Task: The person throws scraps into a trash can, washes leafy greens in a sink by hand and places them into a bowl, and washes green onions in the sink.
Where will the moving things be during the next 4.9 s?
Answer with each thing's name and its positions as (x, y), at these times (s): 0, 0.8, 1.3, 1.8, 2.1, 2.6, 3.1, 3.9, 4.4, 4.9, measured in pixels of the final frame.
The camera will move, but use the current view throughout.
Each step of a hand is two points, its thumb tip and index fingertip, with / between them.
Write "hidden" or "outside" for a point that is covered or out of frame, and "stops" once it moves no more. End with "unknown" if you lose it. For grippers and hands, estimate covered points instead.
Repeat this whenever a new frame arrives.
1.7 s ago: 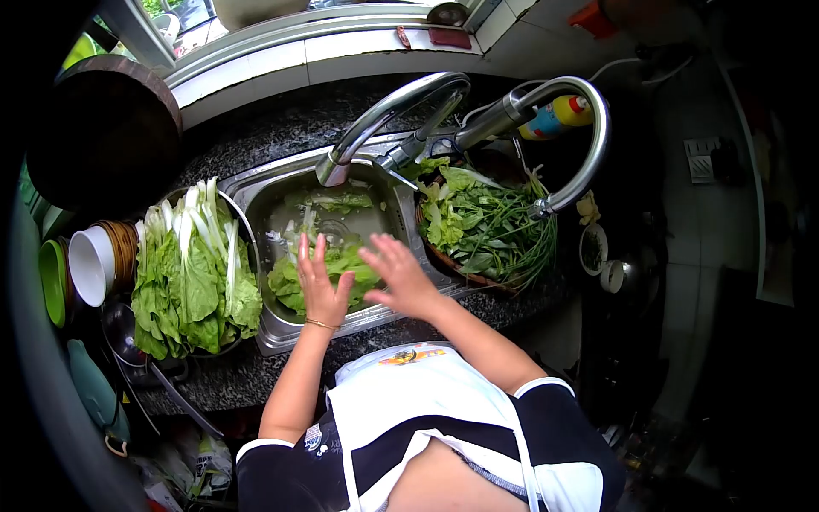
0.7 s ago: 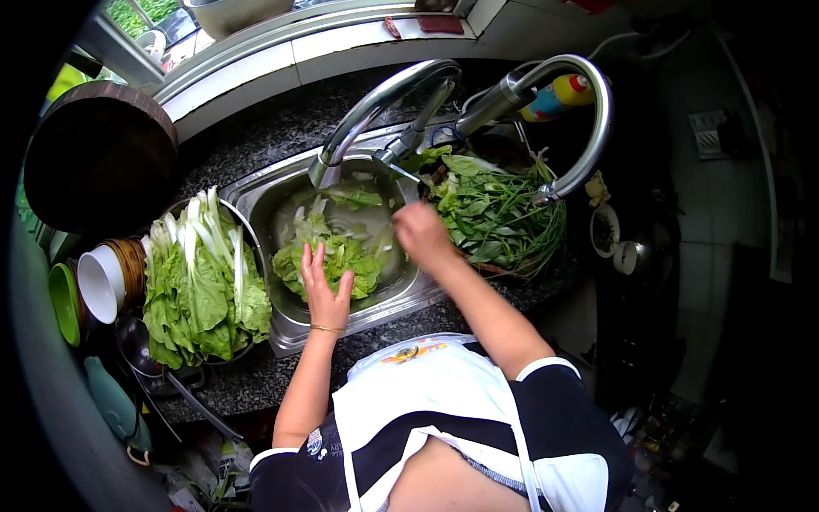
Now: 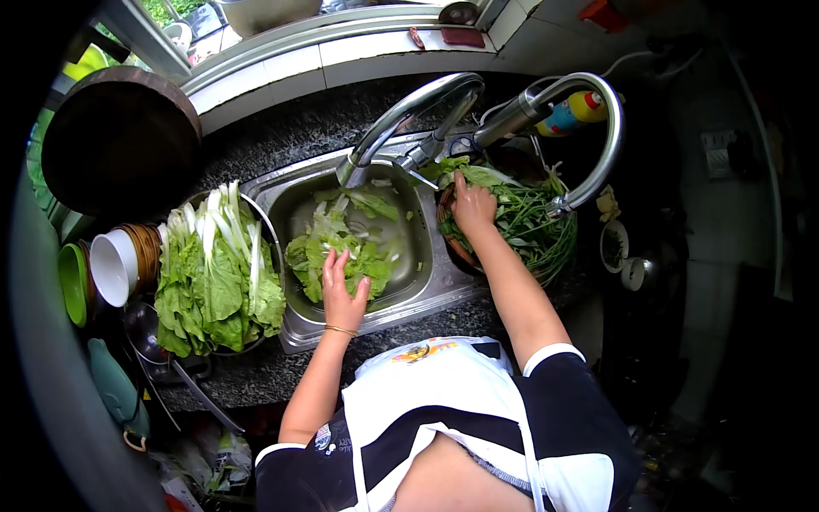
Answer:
loose leafy green pieces: (340, 251) (340, 251) (340, 251) (340, 251) (340, 251) (336, 234) (345, 239) (326, 229) stops
pale green leaf with white stem: (481, 177) (398, 251) hidden hidden hidden hidden hidden hidden hidden hidden
small green leaf: (443, 168) (443, 168) (444, 166) (444, 181) (395, 240) hidden hidden hidden hidden hidden
left hand: (365, 280)/(347, 252) (372, 277)/(357, 249) (355, 285)/(339, 262) (367, 279)/(353, 257) (391, 279)/(374, 236) (336, 245)/(303, 236) (324, 254)/(318, 250) (346, 246)/(342, 247) (370, 250)/(366, 252) (368, 251)/(366, 253)
right hand: (459, 203)/(460, 179) (415, 240)/(408, 231) (475, 161)/(476, 156) (461, 182)/(460, 169) (392, 288)/(386, 282) (377, 242)/(386, 224) (390, 237)/(391, 239) (382, 240)/(379, 241) (370, 259)/(377, 242) (372, 267)/(369, 253)

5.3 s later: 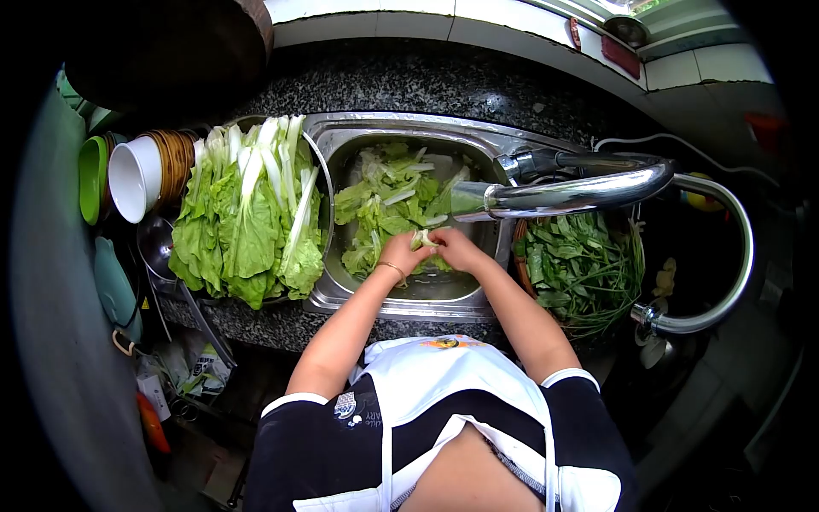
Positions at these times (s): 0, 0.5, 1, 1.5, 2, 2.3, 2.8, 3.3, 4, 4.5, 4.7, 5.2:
bunch of short leafy greens: (424, 247) (425, 252) (427, 254) (424, 262) (456, 242) (448, 254) (455, 254) (433, 249) (455, 263) (450, 261) stops
left hand: (432, 251)/(425, 240) (413, 251)/(412, 249) (407, 256)/(407, 252) (419, 226)/(421, 213) (430, 264)/(431, 259) (404, 273)/(405, 265) (389, 241)/(389, 243) (415, 254)/(415, 246) (419, 224)/(416, 222) (432, 248)/(428, 244) (429, 249)/(427, 246) (421, 263)/(424, 243)
right hand: (436, 249)/(430, 242) (438, 244)/(440, 243) (442, 250)/(450, 246) (418, 251)/(414, 235) (449, 211)/(457, 205) (428, 237)/(434, 232) (447, 269)/(446, 262) (419, 265)/(421, 257) (451, 240)/(453, 242) (442, 241)/(440, 237) (440, 246)/(439, 240) (434, 250)/(434, 245)

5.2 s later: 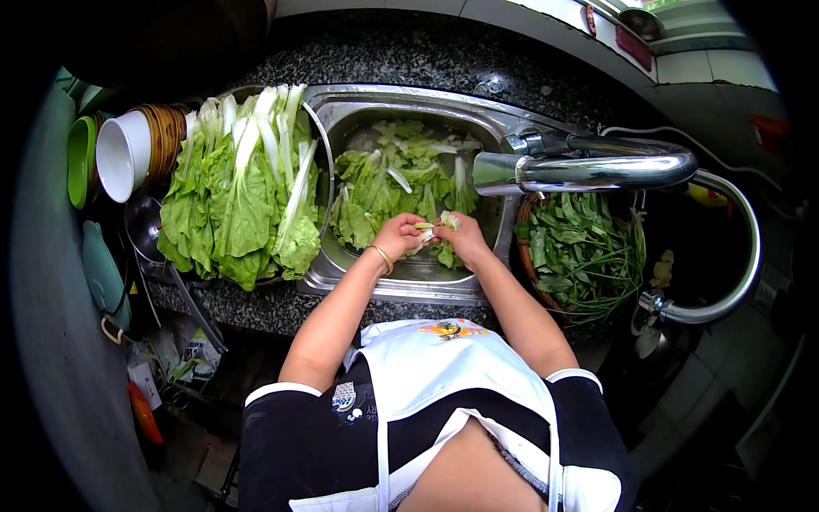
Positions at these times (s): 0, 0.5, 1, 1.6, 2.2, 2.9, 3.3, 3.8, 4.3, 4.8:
bunch of short leafy greens: (449, 241) (447, 239) (457, 231) (449, 252) (450, 251) (443, 242) (443, 236) (439, 241) (437, 223) (432, 234)
small stem scrap: (425, 234) (423, 234) (413, 244) (354, 303) hidden hidden hidden hidden hidden hidden
left hand: (421, 243)/(424, 223) (422, 243)/(421, 228) (412, 234)/(416, 235) (351, 311)/(348, 306) (231, 377)/(227, 380) (374, 251)/(374, 238) (382, 242)/(381, 240) (403, 221)/(398, 223) (413, 220)/(418, 219) (405, 232)/(404, 240)
right hand: (435, 230)/(435, 225) (432, 232)/(433, 225) (454, 211)/(453, 205) (441, 237)/(444, 234) (442, 237)/(446, 230) (439, 239)/(441, 220) (428, 224)/(439, 213) (426, 221)/(426, 213) (424, 212)/(430, 196) (424, 231)/(426, 220)

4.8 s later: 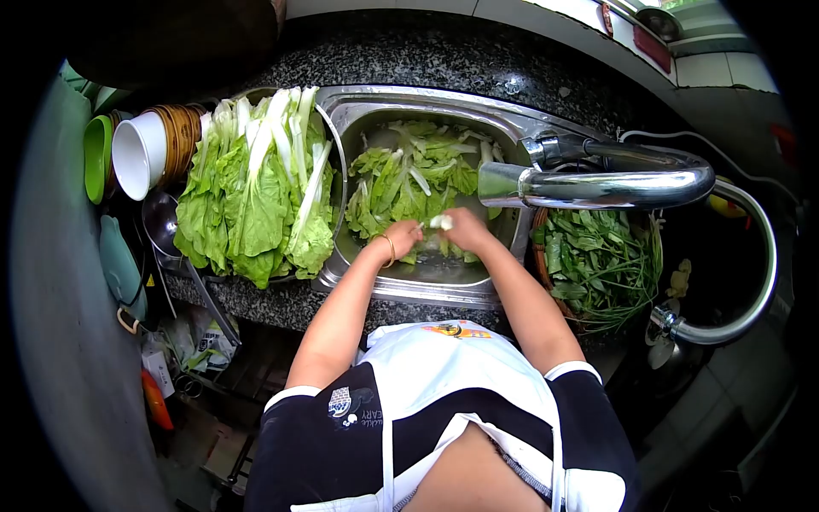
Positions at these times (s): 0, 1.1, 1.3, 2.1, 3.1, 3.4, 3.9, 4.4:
bunch of short leafy greens: (448, 236) (453, 198) (455, 204) (453, 230) (430, 243) (452, 242) (445, 249) (456, 256)
single leafy stalk: hidden hidden hidden hidden hidden hidden (412, 203) (435, 228)
left hand: (421, 233)/(420, 241) (406, 177)/(394, 172) (411, 171)/(400, 161) (406, 207)/(409, 207) (391, 209)/(371, 206) (403, 224)/(389, 218) (411, 202)/(413, 206) (435, 234)/(440, 214)
right hand: (440, 233)/(442, 221) (456, 197)/(462, 177) (455, 198)/(463, 181) (452, 232)/(447, 216) (423, 239)/(423, 227) (445, 243)/(447, 221) (439, 240)/(453, 224) (449, 222)/(450, 212)

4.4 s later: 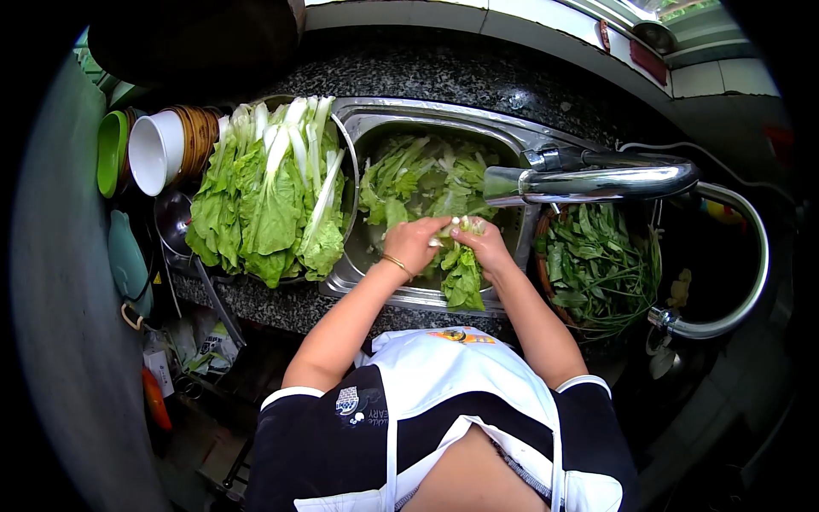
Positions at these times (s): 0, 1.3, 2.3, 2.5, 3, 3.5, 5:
bunch of short leafy greens: (461, 262) (478, 262) (461, 267) (462, 267) (472, 264) (447, 286) (451, 256)
single leafy stalk: (442, 236) (428, 250) (199, 328) (225, 210) (206, 215) hidden hidden
left hand: (441, 242)/(447, 223) (402, 269)/(408, 257) (227, 235)/(212, 207) (228, 164)/(210, 149) (177, 158)/(155, 143) (449, 247)/(460, 220) (323, 220)/(320, 197)
right hand: (454, 230)/(455, 221) (477, 257)/(484, 243) (471, 276)/(470, 269) (470, 274)/(471, 267) (473, 268)/(478, 256) (429, 299)/(445, 252) (429, 254)/(445, 234)

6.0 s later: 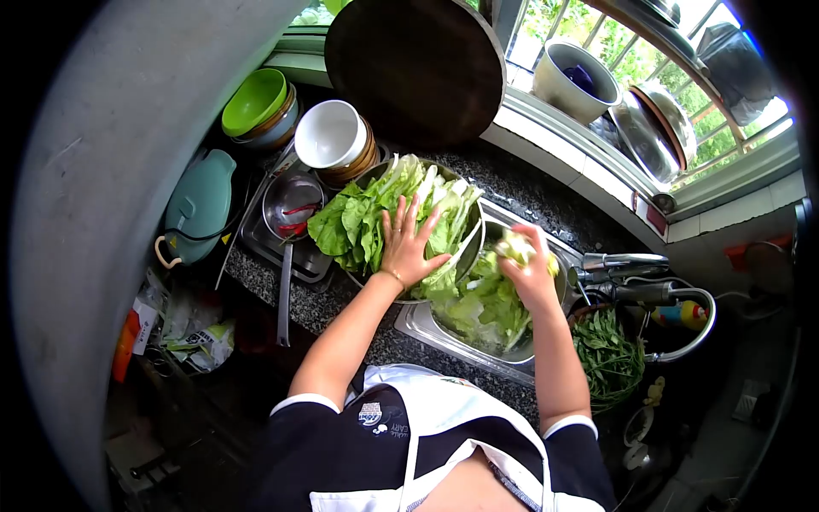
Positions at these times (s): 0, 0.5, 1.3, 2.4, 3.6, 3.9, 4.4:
bunch of short leafy greens: (499, 275) (386, 221) (400, 220) stops
thin white-stemmed leaf: hidden hidden hidden (514, 275) (491, 310) hidden hidden
left hand: (449, 257)/(439, 209) (404, 280)/(397, 272) (440, 305)/(436, 295) (458, 271)/(468, 261) (482, 308)/(485, 300) (472, 265)/(482, 248) (469, 316)/(469, 313)
right hand: (503, 260)/(513, 233) (367, 234)/(370, 187) (500, 302)/(506, 297) (516, 271)/(516, 266) (501, 314)/(503, 317) (493, 316)/(496, 317) (501, 323)/(500, 324)

